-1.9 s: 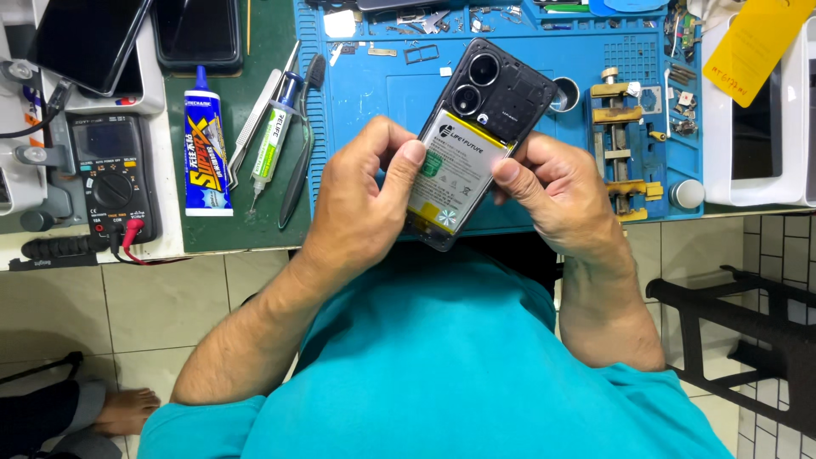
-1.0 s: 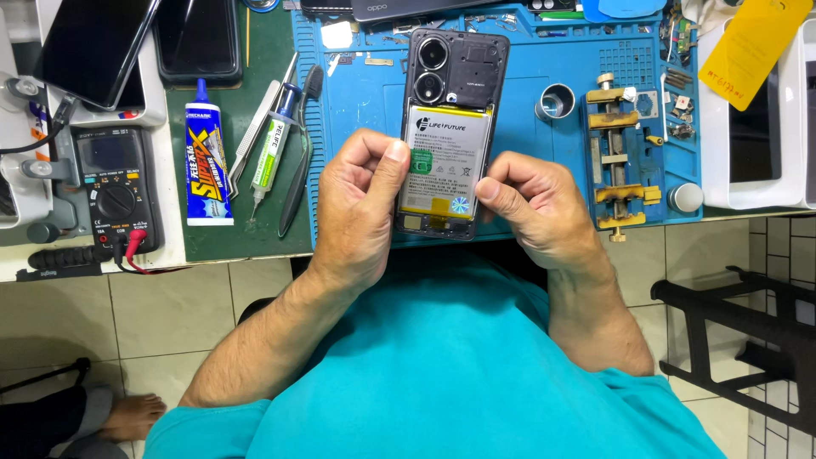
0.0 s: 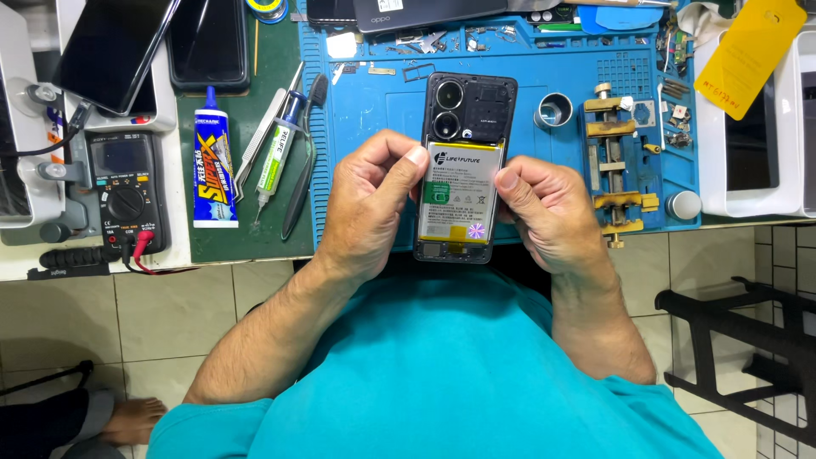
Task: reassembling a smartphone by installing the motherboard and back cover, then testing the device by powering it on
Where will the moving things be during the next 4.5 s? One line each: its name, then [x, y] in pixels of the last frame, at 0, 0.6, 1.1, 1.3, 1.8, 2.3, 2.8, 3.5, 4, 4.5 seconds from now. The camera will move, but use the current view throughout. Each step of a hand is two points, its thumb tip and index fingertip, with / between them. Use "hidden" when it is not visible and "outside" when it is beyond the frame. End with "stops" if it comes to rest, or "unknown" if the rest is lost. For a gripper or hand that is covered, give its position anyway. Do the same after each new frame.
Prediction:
black smartphone with exposed battery: [464, 168] [458, 168] [466, 147] [465, 149] [468, 161] [462, 169] [447, 184] [460, 203] [466, 194] [456, 199]
left hand: [421, 152]/[429, 161] [416, 157]/[430, 164] [428, 165]/[446, 168] [425, 176]/[442, 184] [422, 180]/[440, 193] [423, 178]/[444, 189] [402, 126]/[434, 121] [426, 145]/[451, 151] [426, 139]/[452, 154] [440, 157]/[443, 166]
right hand: [492, 164]/[489, 201] [490, 159]/[487, 204] [501, 171]/[505, 199] [493, 171]/[497, 202] [495, 183]/[497, 211] [495, 191]/[500, 219] [481, 206]/[487, 232] [484, 121]/[482, 148] [461, 159]/[462, 155] [453, 168]/[454, 162]

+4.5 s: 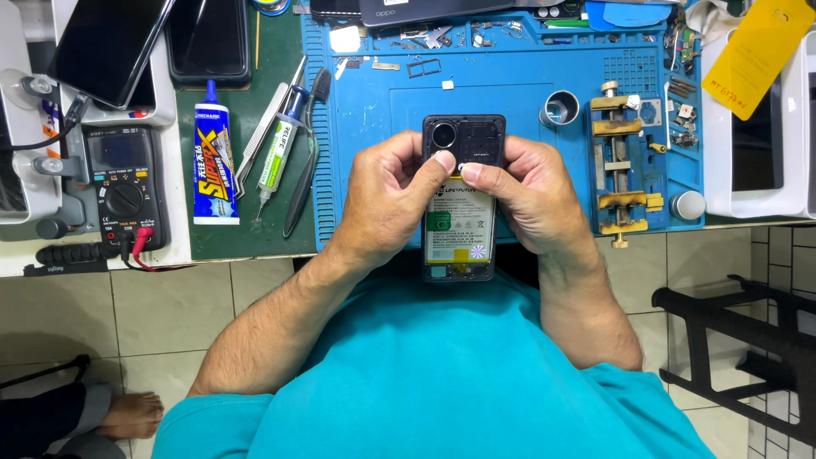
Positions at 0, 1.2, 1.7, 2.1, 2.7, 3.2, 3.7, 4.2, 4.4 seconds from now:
black smartphone with exposed battery: [462, 198] [530, 144] [463, 152] [466, 187] stops
black SIM tray: [425, 68] [425, 68] [425, 68] [429, 63] [426, 56] [409, 48] [418, 44] [429, 46] [429, 47]
small white SIM card: [447, 84] [447, 84] [447, 84] [447, 84] [447, 84] [440, 79] [454, 54] [450, 60] [448, 63]
left hand: [447, 154]/[450, 164] [528, 215]/[523, 153] [403, 65]/[392, 65] [419, 69]/[400, 59] [413, 71]/[405, 73] [409, 64]/[418, 55] [417, 70]/[421, 67] [423, 70]/[429, 70] [426, 72]/[430, 69]
right hand: [460, 166]/[461, 160] [536, 137]/[499, 117] [438, 183]/[455, 110] [392, 222]/[422, 130] [451, 91]/[465, 78] [446, 81]/[453, 84] [457, 60]/[452, 45] [454, 61]/[453, 51] [451, 63]/[451, 52]

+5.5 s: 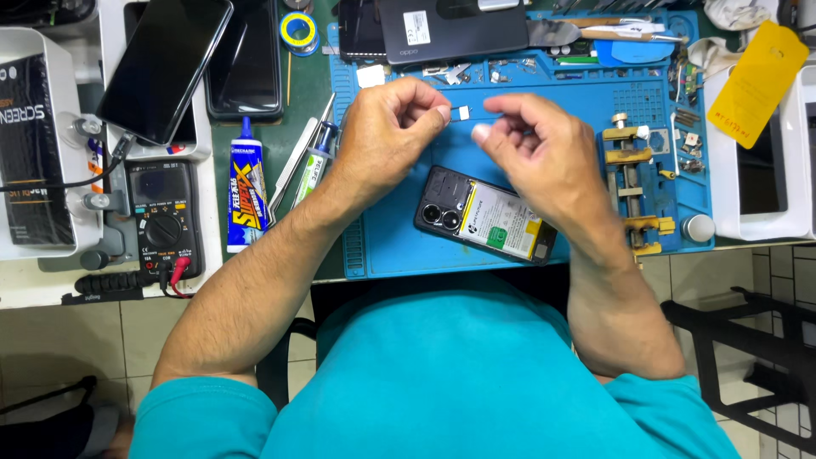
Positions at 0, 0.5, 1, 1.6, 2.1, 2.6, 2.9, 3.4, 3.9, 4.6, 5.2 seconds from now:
black smartphone with exposed battery: [487, 215] [481, 219] [478, 217] [530, 179] [538, 188] [534, 188] [531, 187] [526, 188] [525, 188] [520, 188] [526, 196]
black SIM tray: [456, 113] [446, 103] [440, 97] [449, 92] [471, 126] [477, 131] [479, 132] [473, 138] [473, 140] [472, 140] [483, 137]
small white SIM card: [464, 112] [453, 102] [447, 95] [456, 92] [479, 124] [486, 129] [487, 131] [479, 138] [478, 140] [477, 140] hidden
left hand: [448, 108]/[448, 114] [437, 98]/[438, 101] [430, 91]/[431, 97] [438, 90]/[438, 95] [461, 120]/[458, 129] [466, 126]/[466, 136] [467, 129]/[468, 137] [463, 131]/[469, 132] [459, 133]/[469, 132] [462, 133]/[470, 136] [473, 129]/[490, 128]
right hand: [477, 133]/[481, 107] [478, 254]/[484, 172] [458, 266]/[469, 170] [539, 168]/[489, 153] [547, 176]/[502, 148] [545, 173]/[492, 175] [543, 176]/[488, 176] [518, 183]/[486, 170] [516, 184]/[493, 169] [512, 186]/[489, 174] [545, 174]/[484, 193]

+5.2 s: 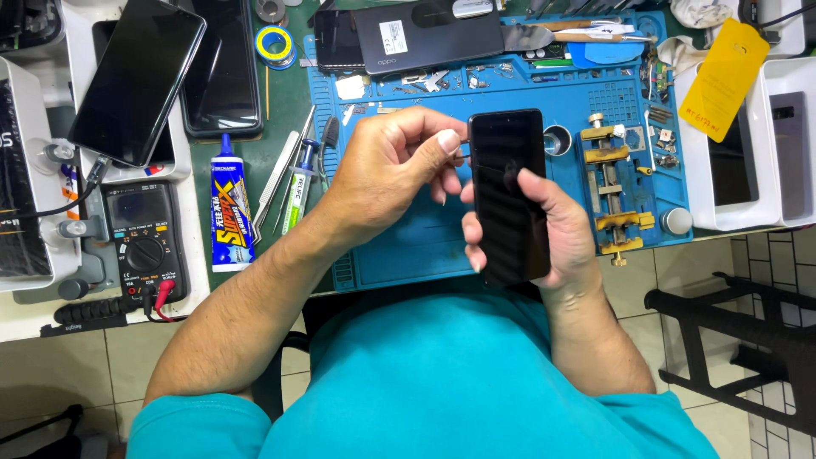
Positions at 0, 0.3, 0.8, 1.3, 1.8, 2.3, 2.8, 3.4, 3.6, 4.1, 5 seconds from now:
black smartphone with exposed battery: [510, 198] [515, 211] [510, 219] [535, 152] [500, 132] [478, 181] [465, 154] [451, 149] [444, 149] stops
left hand: [454, 135]/[470, 133] [470, 162]/[485, 109] [467, 150]/[485, 115] [500, 171]/[505, 123] [488, 145]/[508, 112] [476, 202]/[494, 163] [478, 134]/[479, 145] [451, 129]/[457, 128] [451, 123]/[458, 116] [444, 120]/[454, 105] [444, 120]/[452, 103]
right hand: [527, 176]/[469, 197] [549, 162]/[472, 182] [534, 163]/[465, 187] [569, 132]/[512, 118] [498, 181]/[515, 167] [512, 204]/[517, 187] [488, 196]/[519, 174] [476, 184]/[501, 153] [471, 183]/[494, 152] [468, 179]/[488, 150] [469, 179]/[487, 149]

